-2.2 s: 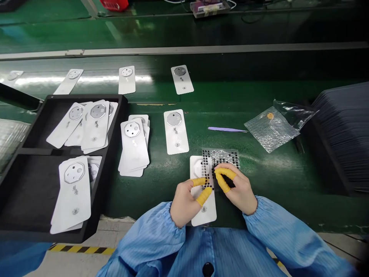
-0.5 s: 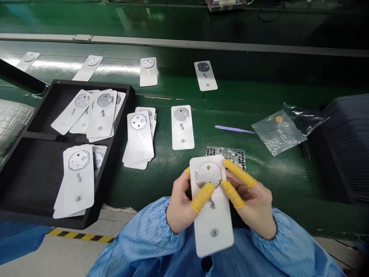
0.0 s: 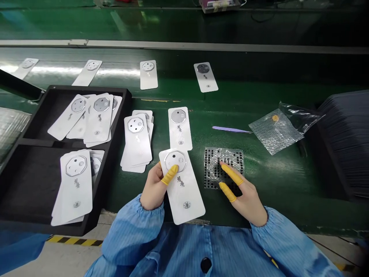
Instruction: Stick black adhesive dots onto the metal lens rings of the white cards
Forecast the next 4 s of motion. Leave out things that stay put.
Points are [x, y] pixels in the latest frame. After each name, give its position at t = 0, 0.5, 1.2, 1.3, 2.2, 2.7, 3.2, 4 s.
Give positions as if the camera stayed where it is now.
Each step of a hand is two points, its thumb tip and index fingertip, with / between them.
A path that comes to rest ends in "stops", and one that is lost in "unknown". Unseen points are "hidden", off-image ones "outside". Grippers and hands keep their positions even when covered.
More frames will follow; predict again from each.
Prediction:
clear sheet of black adhesive dots: [224, 168] [224, 168] [224, 168] [224, 168] [224, 168] [211, 173] [216, 171] [220, 176]
white card with metal lens ring: [182, 185] [180, 186] [186, 194] [186, 194] [194, 200] [198, 203] [198, 203] [192, 193]
left hand: [182, 169]/[177, 164] [181, 170]/[178, 167] [191, 175]/[188, 171] [192, 174]/[188, 171] unknown
right hand: [223, 184]/[223, 165] [221, 187]/[218, 170] [220, 187]/[214, 173] [220, 187]/[214, 173] [226, 187]/[218, 177] [224, 190]/[218, 181] [221, 183]/[209, 173] [219, 179]/[214, 172]

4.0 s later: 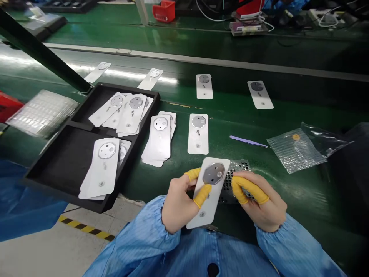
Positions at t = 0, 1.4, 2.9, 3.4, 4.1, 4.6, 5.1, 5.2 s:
white card with metal lens ring: [208, 192] [226, 200] [154, 140] stops
white card with metal lens ring: [260, 95] [260, 95] [287, 95] [286, 95] [213, 155] [220, 187] stops
left hand: [210, 188]/[209, 170] [232, 192]/[232, 176] [150, 123]/[141, 115] [193, 170]/[198, 154] [209, 160]/[182, 135] [223, 183]/[221, 180] [225, 188]/[228, 187] [220, 188]/[224, 188]
right hand: [235, 184]/[233, 176] [237, 192]/[239, 171] [274, 106]/[292, 97] [285, 101]/[291, 100] [229, 183]/[225, 168] [240, 199]/[237, 187] [233, 188]/[226, 180] [229, 188]/[223, 180]

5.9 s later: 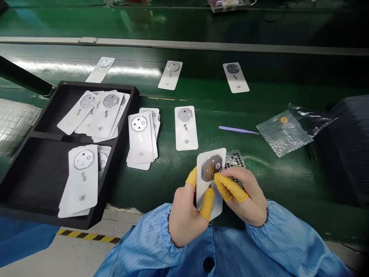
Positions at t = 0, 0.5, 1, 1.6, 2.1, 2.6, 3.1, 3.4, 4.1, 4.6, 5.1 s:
clear sheet of black adhesive dots: [234, 162] [234, 162] [228, 174] [233, 177] [225, 176] [240, 167] stops
white card with metal lens ring: [210, 185] [211, 188] [180, 170] [208, 185] [208, 185] [214, 187] [213, 189] [218, 196] [214, 191] [219, 195] [217, 194]
left hand: [215, 195]/[208, 170] [217, 199]/[211, 191] [183, 175]/[183, 159] [215, 181]/[216, 180] [204, 182]/[205, 173] [211, 199]/[210, 194] [210, 197]/[208, 201] [218, 200]/[215, 185] [212, 203]/[209, 204] [216, 185]/[219, 177] [214, 181]/[217, 177]
right hand: [222, 185]/[222, 174] [222, 194]/[213, 178] [221, 187]/[220, 170] [225, 184]/[219, 178] [222, 169]/[219, 168] [223, 187]/[216, 174] [216, 197]/[207, 179] [220, 196]/[217, 174] [214, 204]/[212, 176] [228, 182]/[239, 157] [226, 181]/[239, 156]

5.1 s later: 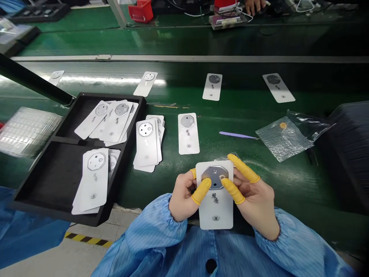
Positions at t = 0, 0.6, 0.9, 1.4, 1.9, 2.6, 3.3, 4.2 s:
clear sheet of black adhesive dots: [235, 169] [235, 169] [235, 169] [235, 169] [235, 169] [230, 168] [234, 177] [236, 172]
white card with metal lens ring: [215, 195] [152, 156] [146, 145] stops
white card with metal lens ring: [278, 88] [278, 88] [289, 85] [287, 79] [288, 73] [201, 190] [209, 186] [212, 191]
left hand: [212, 182]/[215, 179] [156, 139]/[153, 137] [142, 132]/[133, 125] [161, 159]/[154, 143] [187, 167]/[184, 150] [210, 184]/[208, 180] [214, 183]/[217, 178] [217, 202]/[209, 169]
right hand: [224, 182]/[234, 159] [248, 114]/[258, 102] [272, 87]/[281, 84] [289, 87]/[296, 85] [282, 68]/[282, 67] [232, 187]/[228, 176] [225, 185]/[219, 176] [227, 196]/[220, 184]

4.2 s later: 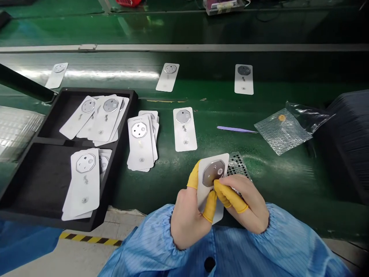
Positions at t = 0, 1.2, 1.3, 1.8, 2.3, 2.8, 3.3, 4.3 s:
clear sheet of black adhesive dots: [237, 168] [237, 168] [237, 168] [237, 168] [237, 168] [237, 168] [237, 168] [224, 181]
white card with metal lens ring: [212, 189] [212, 194] [214, 194] [216, 194] [212, 196] [211, 192] [207, 187] [207, 197]
right hand: [227, 194]/[220, 182] [220, 200]/[212, 182] [223, 198]/[213, 178] [228, 180]/[230, 168] [224, 185]/[225, 173] [223, 182]/[221, 171] [219, 173]/[217, 161] [227, 198]/[222, 187]

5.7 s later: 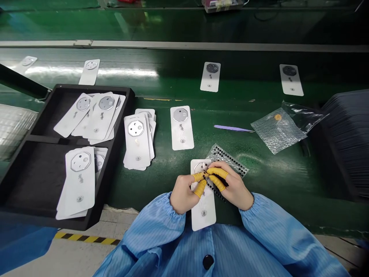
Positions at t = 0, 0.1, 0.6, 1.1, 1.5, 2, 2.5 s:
clear sheet of black adhesive dots: [224, 168] [224, 168] [216, 176] [221, 161] stops
white card with metal lens ring: [202, 195] [202, 195] [202, 195] [204, 194] [205, 193] [209, 194] [216, 197]
left hand: [205, 184]/[209, 183] [205, 185]/[209, 184] [201, 184]/[203, 174] [207, 192]/[204, 175] [209, 193]/[207, 174] [208, 195]/[206, 188] [224, 183]/[215, 162]
right hand: [213, 177]/[207, 172] [214, 178]/[208, 172] [216, 173]/[214, 173] [214, 188]/[212, 183] [219, 199]/[211, 182] [213, 195]/[210, 173] [231, 177]/[230, 158]

